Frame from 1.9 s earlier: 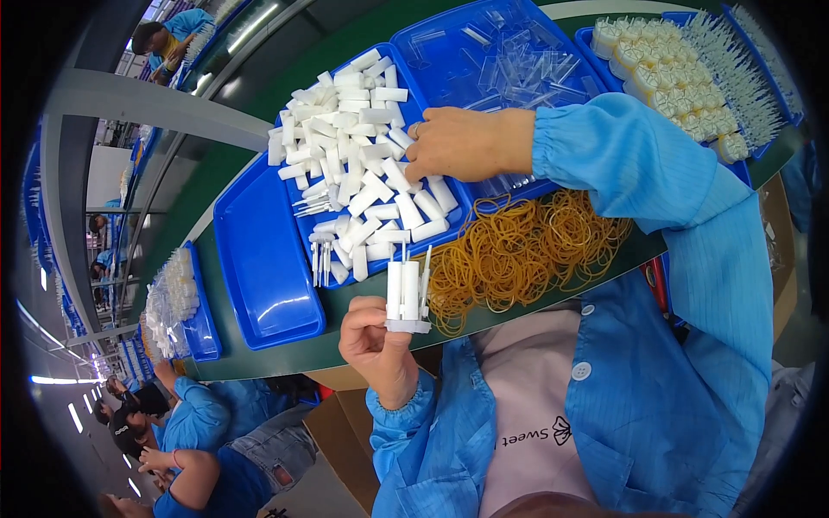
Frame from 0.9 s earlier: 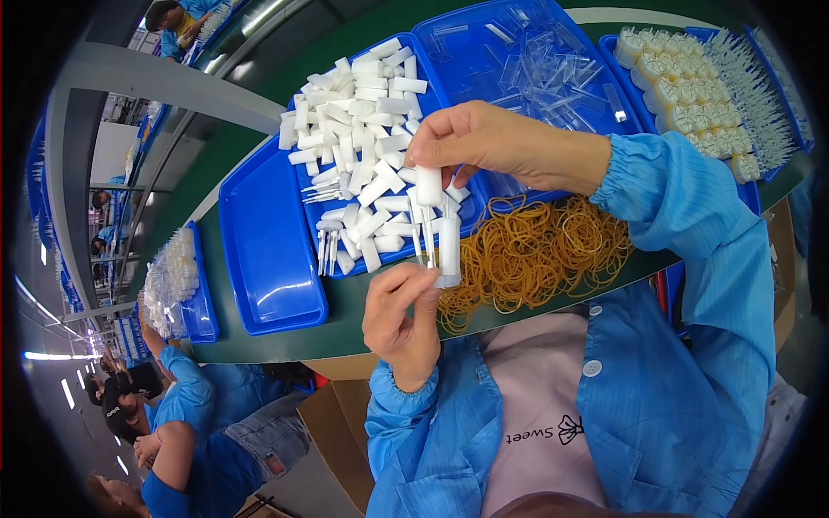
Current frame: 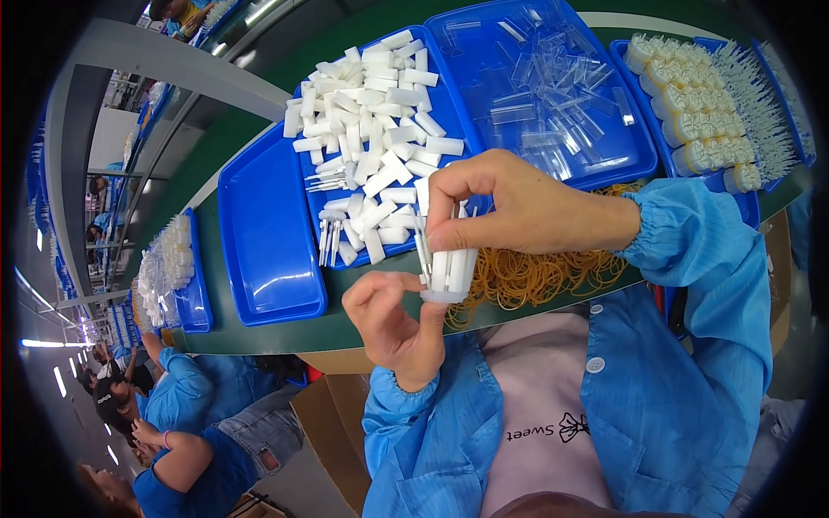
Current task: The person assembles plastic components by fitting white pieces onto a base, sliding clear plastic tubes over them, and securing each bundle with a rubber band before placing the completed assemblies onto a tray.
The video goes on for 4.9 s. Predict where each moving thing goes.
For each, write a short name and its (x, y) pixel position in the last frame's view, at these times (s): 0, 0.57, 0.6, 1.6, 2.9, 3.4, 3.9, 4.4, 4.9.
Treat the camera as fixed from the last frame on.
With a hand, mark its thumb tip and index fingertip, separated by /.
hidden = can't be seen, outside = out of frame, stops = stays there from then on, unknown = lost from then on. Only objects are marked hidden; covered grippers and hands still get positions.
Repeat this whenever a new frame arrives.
grey pronged plastic base: (443, 293) (423, 264) (422, 265) (442, 267) (413, 262) (419, 257) (427, 254) (423, 267) (437, 288)
white plastic piece: (440, 267) (422, 237) (421, 238) hidden hidden hidden hidden hidden hidden
white plastic piece: hidden hidden hidden (448, 201) (407, 234) (419, 228) hidden hidden hidden
white plastic piece: hidden hidden hidden hidden (394, 135) (394, 162) (405, 167) (415, 204) (431, 267)
left hand: (442, 296)/(390, 281) (421, 274)/(402, 256) (420, 274)/(401, 255) (439, 275)/(425, 253) (408, 269)/(395, 256) (412, 262)/(404, 250) (420, 275)/(426, 251) (421, 273)/(418, 260) (432, 289)/(408, 273)
right hand: (438, 245)/(445, 244) (443, 144)/(442, 131) (442, 142)/(440, 129) (438, 185)/(448, 186) (394, 140)/(382, 127) (380, 138)/(383, 149) (384, 150)/(396, 155) (400, 183)/(411, 184) (407, 252)/(421, 246)

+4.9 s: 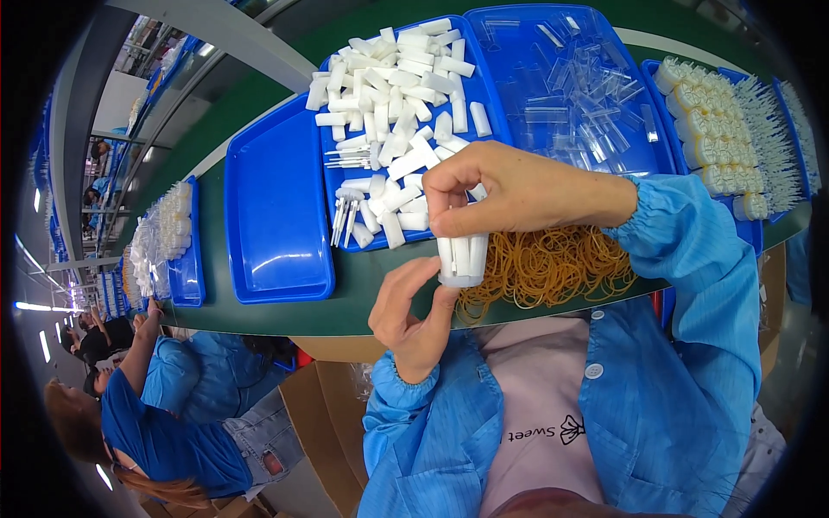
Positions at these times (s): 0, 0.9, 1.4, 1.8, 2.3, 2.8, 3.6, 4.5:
grey pronged plastic base: (460, 278) (455, 242) (471, 261) (482, 274) (480, 275) (452, 266) (496, 304) (511, 289)
white plastic piece: (461, 255) (451, 210) hidden hidden hidden hidden hidden hidden
white plastic piece: hidden (425, 155) (462, 186) (479, 247) hidden hidden hidden hidden
left hand: (453, 279)/(432, 259) (439, 249)/(436, 237) (451, 281)/(466, 258) (463, 294)/(484, 281) (510, 320)/(467, 222) (461, 282)/(442, 206) (530, 316)/(497, 248) (534, 302)/(516, 263)
right hand: (440, 236)/(451, 232) (418, 145)/(408, 145) (449, 162)/(454, 164) (473, 236)/(478, 230) (483, 282)/(470, 264) (514, 110)/(501, 83) (617, 297)/(601, 199) (612, 300)/(634, 254)

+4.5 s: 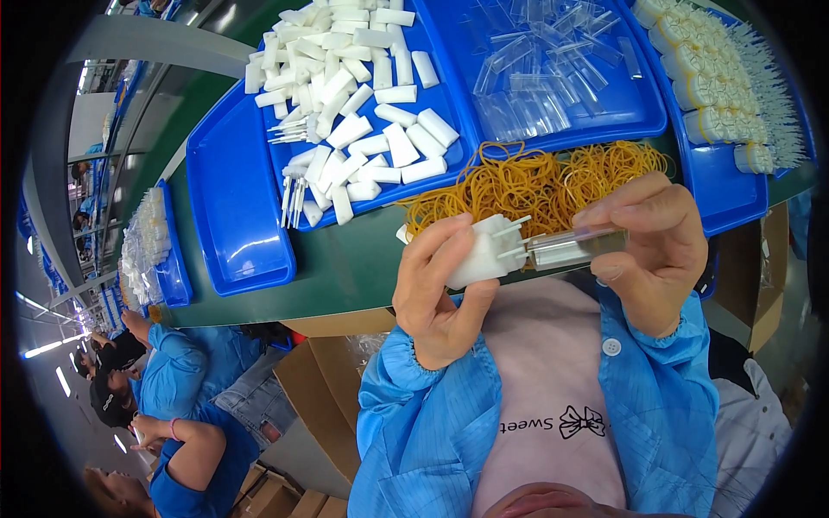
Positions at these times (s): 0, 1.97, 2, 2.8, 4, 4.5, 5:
grey pronged plastic base: (464, 262) (490, 268) (490, 268) (393, 252) (454, 257) (447, 263) (462, 264)
clear plastic tube: (576, 246) (530, 258) (530, 258) (425, 238) hidden hidden hidden
clear plastic tube: hidden hidden hidden hidden (527, 186) (541, 182) (540, 195)
left hand: (495, 273)/(465, 232) (504, 300)/(471, 247) (505, 301)/(472, 247) (391, 272)/(368, 230) (471, 272)/(442, 233) (467, 276)/(439, 248) (482, 277)/(459, 251)
right hand: (582, 277)/(610, 217) (557, 270)/(563, 247) (556, 271)/(561, 248) (498, 130)/(490, 98) (543, 174)/(530, 145) (561, 155)/(568, 154) (546, 151)/(547, 168)

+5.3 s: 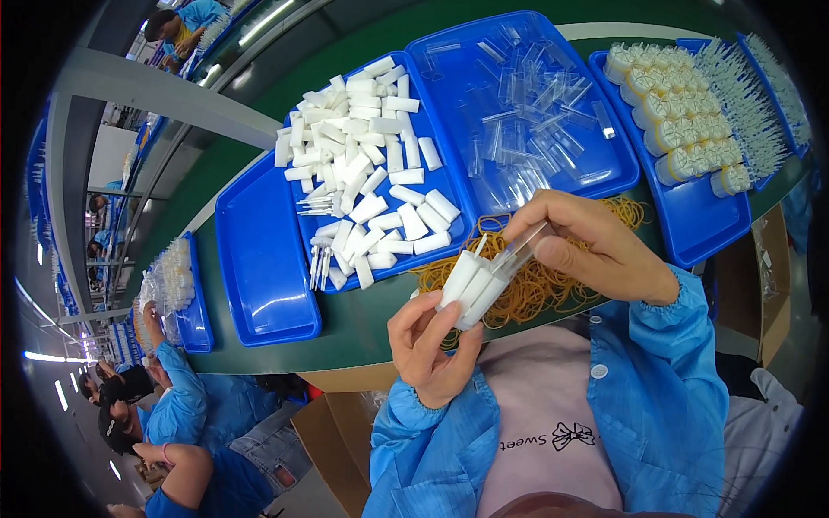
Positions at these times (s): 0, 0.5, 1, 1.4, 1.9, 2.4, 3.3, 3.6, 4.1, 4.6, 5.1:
grey pronged plastic base: (457, 313) (460, 310) (461, 318) (448, 296) (447, 312) (442, 305) (473, 316) (477, 315) (449, 287) (418, 287) (445, 296)
clear plastic tube: (519, 251) (524, 257) (510, 268) (510, 255) (494, 286) (500, 266) (514, 294) (510, 298) (475, 272) hidden hidden
left hand: (474, 321)/(456, 305) (475, 322)/(464, 295) (486, 318)/(473, 301) (474, 299)/(444, 284) (465, 303)/(455, 290) (469, 298)/(454, 286) (488, 333)/(453, 299) (494, 334)/(461, 303) (457, 301)/(426, 275) (425, 297)/(392, 270) (462, 307)/(421, 290)
right hand: (535, 240)/(520, 246) (529, 253)/(527, 246) (520, 265)/(510, 258) (524, 252)/(523, 233) (517, 291)/(526, 271) (518, 250)/(519, 241) (541, 303)/(552, 286) (530, 311)/(540, 293) (505, 251)/(496, 234) (486, 179)/(471, 148) (493, 201)/(481, 166)

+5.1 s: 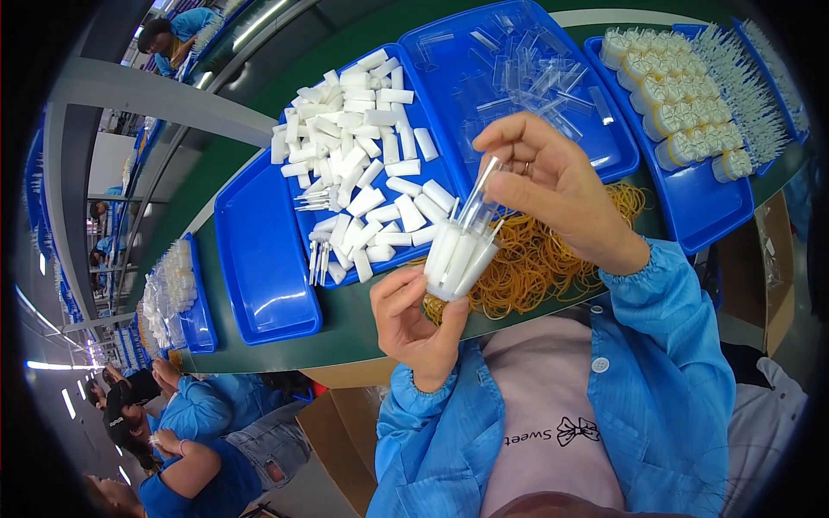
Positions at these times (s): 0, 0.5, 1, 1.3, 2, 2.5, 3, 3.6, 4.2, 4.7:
grey pronged plastic base: (444, 286) (454, 287) (443, 281) (428, 295) (414, 294) (450, 330) (417, 315) stops
clear plastic tube: (482, 197) (481, 204) (494, 229) (490, 260) (482, 268) (505, 306) (423, 277) (427, 275) (429, 275) (421, 276)
white bundle with rubber band: (731, 166) (731, 166) (731, 166) (731, 166) (731, 166) (731, 166) (731, 170) (743, 185) (755, 198) (753, 192)
left hand: (462, 297)/(420, 281) (468, 297)/(445, 263) (449, 296)/(437, 264) (433, 307)/(425, 274) (421, 305)/(406, 272) (461, 333)/(437, 305) (415, 321)/(414, 292) (423, 320)/(410, 280) (422, 322)/(409, 279) (406, 325)/(414, 295)
right hand: (489, 187)/(477, 153) (491, 201)/(482, 170) (508, 219)/(503, 202) (505, 238)/(499, 225) (494, 251)/(488, 244) (524, 300)/(521, 259) (728, 184)/(745, 167) (748, 193)/(751, 171) (759, 208)/(766, 175) (748, 205)/(758, 166)

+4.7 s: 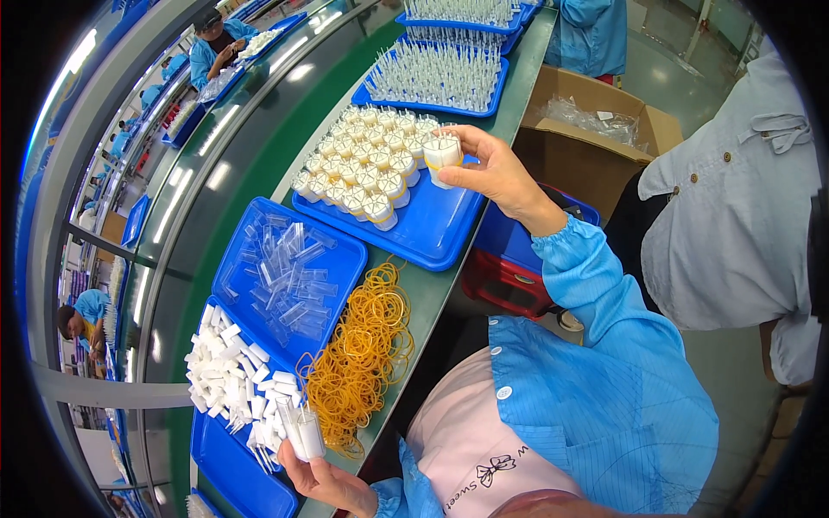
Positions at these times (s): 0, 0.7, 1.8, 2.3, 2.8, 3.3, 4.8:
clear plastic tube: (293, 430) (293, 435) (287, 434) (287, 437) (285, 439) (285, 437) (285, 447)
white bundle with rubber band: (443, 158) (442, 157) (439, 159) (445, 162) (434, 164) (442, 167) (407, 172)
left hand: (311, 462)/(294, 442) (308, 463)/(280, 447) (300, 456)/(278, 442) (299, 462)/(276, 446) (295, 462)/(273, 447) (295, 461)/(274, 445) (306, 468)/(282, 457)
right hand: (439, 177)/(433, 134) (438, 172)/(441, 140) (465, 158)/(456, 123) (458, 167)/(431, 135) (439, 150)/(442, 143) (440, 149)/(449, 147) (432, 196)/(419, 169)

